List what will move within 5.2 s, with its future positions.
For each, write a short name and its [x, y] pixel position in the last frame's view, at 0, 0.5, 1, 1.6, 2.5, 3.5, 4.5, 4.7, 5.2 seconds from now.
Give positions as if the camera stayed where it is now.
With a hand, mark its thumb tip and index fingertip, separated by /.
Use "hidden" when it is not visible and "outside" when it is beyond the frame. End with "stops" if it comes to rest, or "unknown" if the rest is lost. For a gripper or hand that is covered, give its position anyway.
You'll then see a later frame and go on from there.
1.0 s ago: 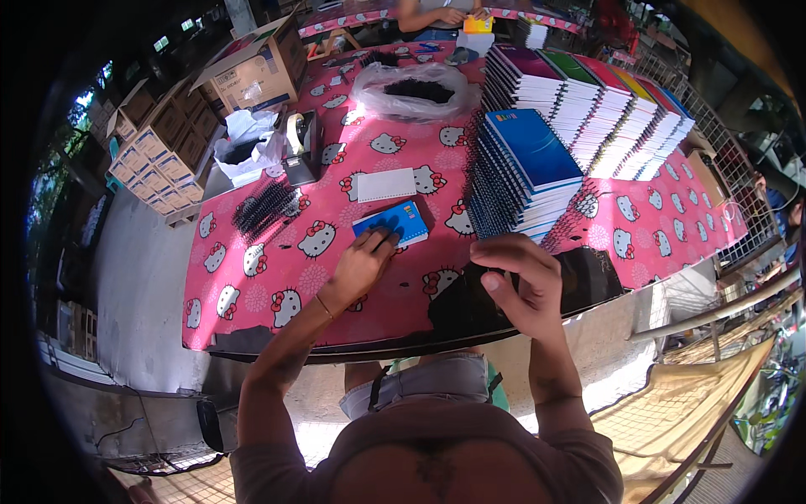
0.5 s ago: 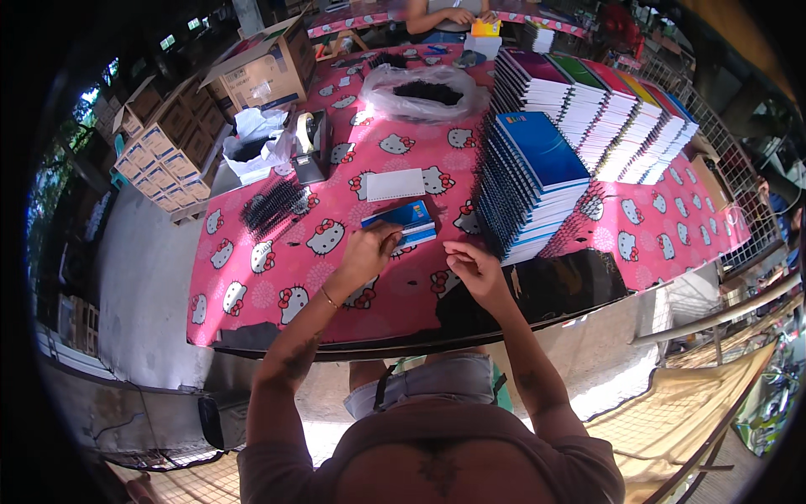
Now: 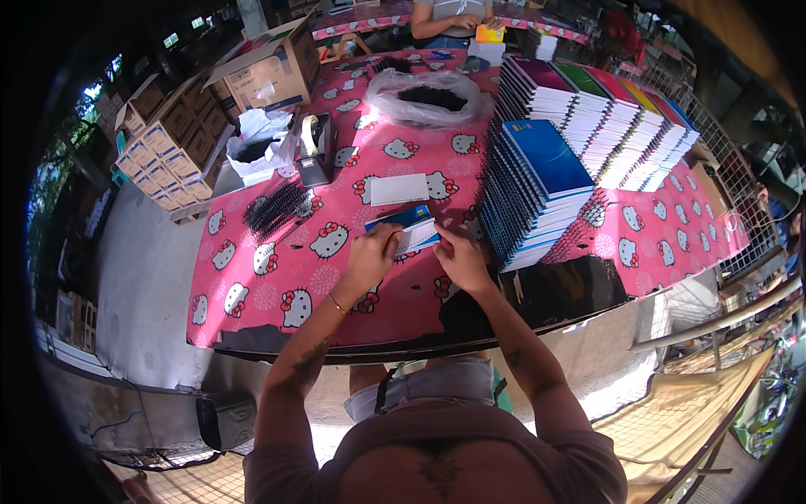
small blue-covered notepad: [403, 228] [439, 272] [432, 286] [436, 288] [432, 294] [441, 290] [424, 297] stops
left hand: [399, 236]/[399, 229] [416, 270]/[426, 254] [412, 294]/[417, 270] [365, 273]/[364, 260] [401, 290]/[398, 274] [439, 312]/[421, 264] [463, 344]/[455, 296] [463, 327]/[453, 282] [457, 304]/[456, 287]
right hand: [436, 247]/[439, 224] [439, 276]/[450, 237] [439, 291]/[440, 277] [443, 293]/[441, 280] [442, 296]/[440, 283] [445, 291]/[444, 275] [440, 303]/[438, 282] [440, 305]/[437, 282] [471, 299]/[467, 290]

